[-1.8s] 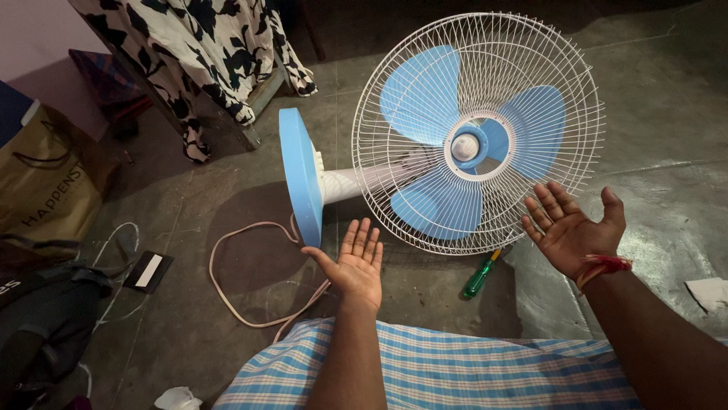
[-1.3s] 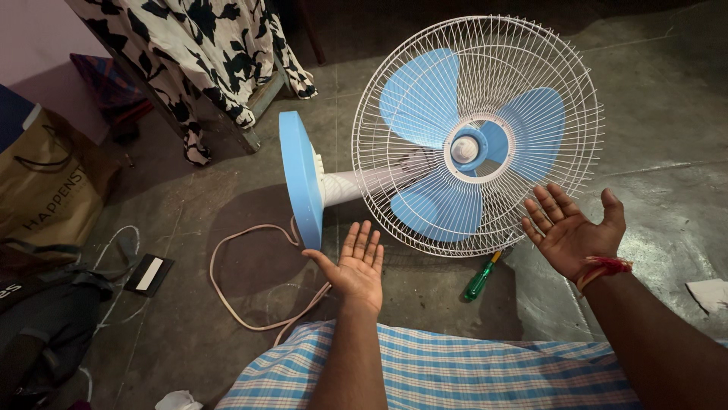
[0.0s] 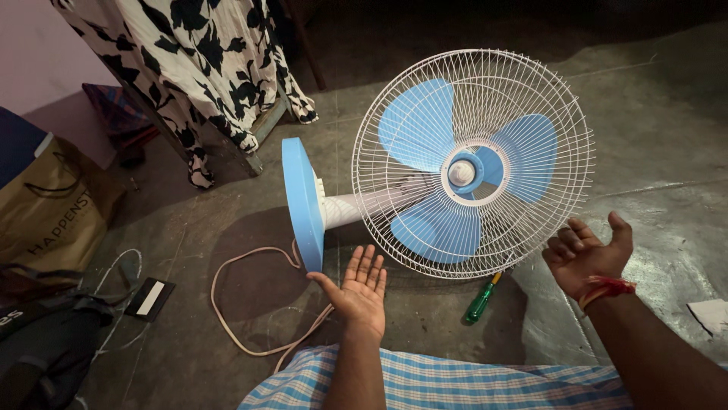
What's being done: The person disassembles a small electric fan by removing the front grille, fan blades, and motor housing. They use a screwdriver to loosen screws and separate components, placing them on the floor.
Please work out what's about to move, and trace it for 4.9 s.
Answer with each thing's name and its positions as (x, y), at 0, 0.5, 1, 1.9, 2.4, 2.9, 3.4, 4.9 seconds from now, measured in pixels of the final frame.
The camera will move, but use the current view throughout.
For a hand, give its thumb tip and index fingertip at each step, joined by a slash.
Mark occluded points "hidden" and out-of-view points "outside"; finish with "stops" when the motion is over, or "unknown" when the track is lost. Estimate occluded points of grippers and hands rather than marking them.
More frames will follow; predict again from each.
blue and white table fan body: (417, 191) (417, 191) (422, 188) (417, 202) (409, 221) (410, 219) (407, 223) (378, 240)
white wire front grille: (473, 171) (473, 171) (478, 169) (473, 183) (470, 208) (470, 206) (467, 207) outside
blue three-blade fan propeller: (464, 173) (464, 173) (468, 172) (463, 185) (459, 206) (460, 205) (459, 207) (457, 217)
white blade cap nut: (461, 173) (461, 173) (465, 173) (458, 185) (456, 207) (456, 205) (455, 209) (441, 227)
left hand: (308, 277)/(362, 247) (329, 250)/(355, 238) (349, 238)/(371, 227) (354, 246)/(366, 240) (344, 265)/(351, 264) (369, 254)/(340, 245) (367, 255)/(344, 250) outside/(607, 180)
right hand: (614, 215)/(575, 223) (626, 175)/(607, 182) (589, 179)/(592, 175) (583, 197)/(576, 193) (585, 218)/(587, 221) (584, 208)/(596, 196) (577, 205)/(591, 192) outside

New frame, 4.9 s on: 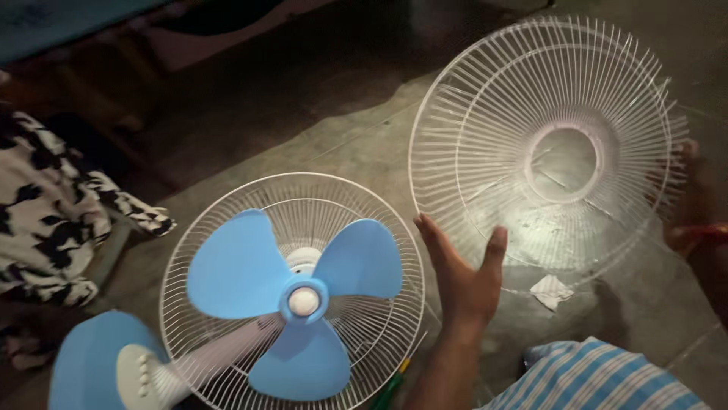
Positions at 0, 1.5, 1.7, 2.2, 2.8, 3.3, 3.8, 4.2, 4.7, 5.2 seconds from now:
blue and white table fan body: (253, 336) (253, 336) (253, 336) (253, 336) (253, 336) (253, 336) (288, 315) (298, 310) (278, 337) (293, 324)
white wire front grille: (557, 161) (542, 227) (537, 228) (526, 232) (510, 245) stops
blue three-blade fan propeller: (303, 300) (303, 300) (303, 300) (303, 300) (303, 300) (303, 300) (303, 300) (318, 293) (316, 306) (331, 292)
white blade cap nut: (303, 302) (303, 302) (303, 302) (303, 302) (303, 302) (303, 302) (320, 292) (326, 291) (324, 304) (328, 298)
small white cloth: (551, 292) (551, 292) (559, 313) (616, 288) (502, 271) (464, 289) stops
left hand: (503, 235)/(423, 219) (494, 280)/(444, 273) (493, 282)/(442, 279) (486, 277)/(451, 305) (534, 340)/(487, 289) (301, 378)/(283, 369) (268, 369)/(231, 367) (277, 373)/(256, 359) (310, 356)/(278, 342) (312, 363)/(307, 347)
right hand: (683, 144)/(665, 152) (586, 330)/(576, 310) (583, 341)/(571, 319) (631, 309)/(626, 289) (506, 295)/(487, 270) (434, 273)/(431, 252) (323, 303)/(328, 281) (325, 305)/(329, 283) (319, 317)/(327, 301) (340, 317)/(326, 307)

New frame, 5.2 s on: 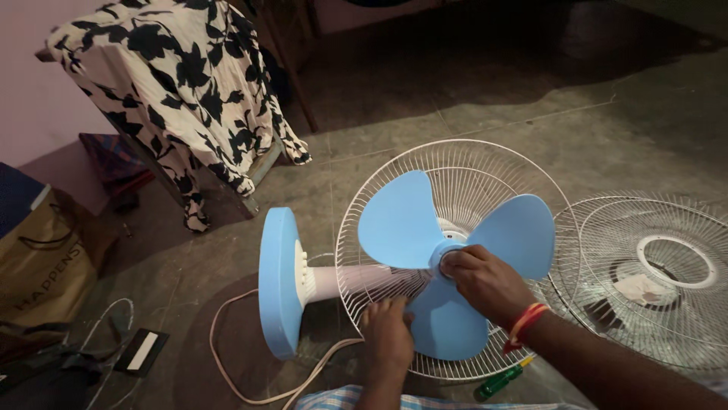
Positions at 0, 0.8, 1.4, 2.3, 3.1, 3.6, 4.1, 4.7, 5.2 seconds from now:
right hand: (456, 283)/(445, 270) (448, 279)/(446, 264) (443, 270)/(449, 258) (465, 282)/(446, 272) (454, 282)/(443, 263) (464, 284)/(453, 265) (458, 287)/(458, 258) (460, 299)/(455, 264) (461, 294)/(451, 267)

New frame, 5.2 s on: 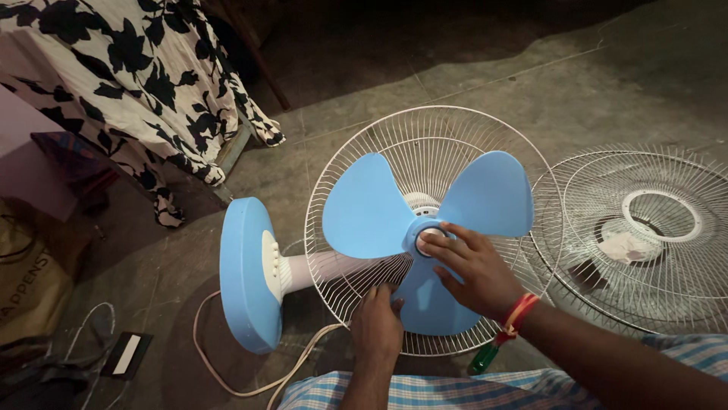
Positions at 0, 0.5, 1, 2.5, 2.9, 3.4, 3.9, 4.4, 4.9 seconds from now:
left hand: (397, 302)/(393, 292) (397, 303)/(393, 293) (397, 303)/(393, 293) (432, 253)/(433, 240) (428, 256)/(421, 224) (428, 259)/(418, 236) (442, 265)/(446, 243) (435, 266)/(426, 235) (449, 263)/(444, 239)
right hand: (437, 273)/(424, 246) (434, 277)/(423, 245) (440, 284)/(415, 250) (443, 260)/(439, 217) (432, 256)/(432, 229) (432, 259)/(432, 223) (440, 260)/(431, 223) (438, 257)/(422, 222) (449, 239)/(433, 221)

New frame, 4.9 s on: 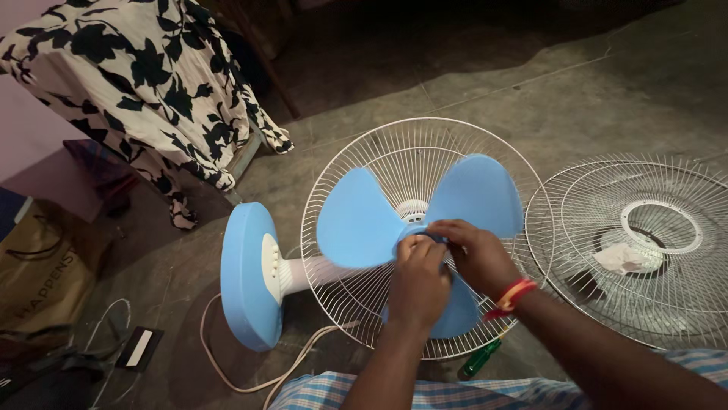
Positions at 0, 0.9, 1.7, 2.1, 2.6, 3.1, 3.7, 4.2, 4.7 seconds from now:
left hand: (447, 268)/(442, 244) (429, 261)/(431, 242) (441, 267)/(441, 251) (435, 263)/(426, 243) (449, 262)/(444, 248) (440, 267)/(431, 245) (433, 260)/(435, 249) (434, 264)/(428, 247) (426, 274)/(423, 239)
right hand: (448, 244)/(432, 226) (442, 250)/(437, 232) (449, 247)/(438, 229) (445, 248)/(441, 232) stops

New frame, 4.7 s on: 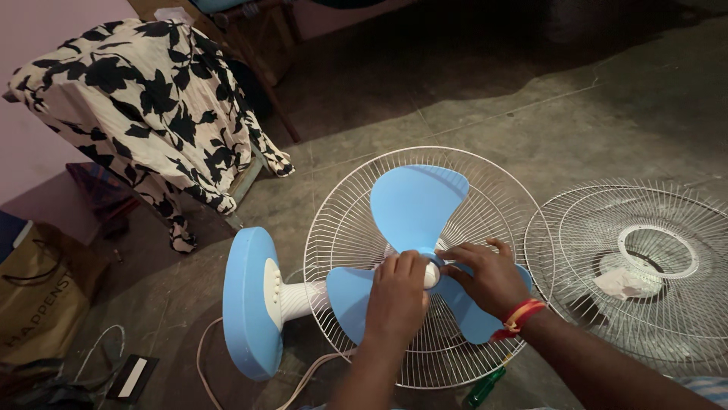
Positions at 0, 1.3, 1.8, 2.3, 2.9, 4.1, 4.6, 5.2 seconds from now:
white blade cap nut: (427, 274) (426, 281) (423, 274) (425, 273) (428, 274) (473, 353) (487, 345) (640, 247)
left hand: (429, 296)/(425, 260) (442, 347)/(420, 290) (442, 347)/(418, 286) (449, 348)/(420, 289) (438, 318)/(405, 278) (471, 394)/(470, 375) (480, 385)/(463, 362) (586, 390)/(571, 353)
right hand: (446, 273)/(441, 258) (435, 311)/(435, 278) (431, 299)/(424, 266) (431, 296)/(423, 267) (428, 308)/(454, 307) (486, 357)/(479, 340) (484, 343)/(476, 336) (627, 244)/(629, 240)

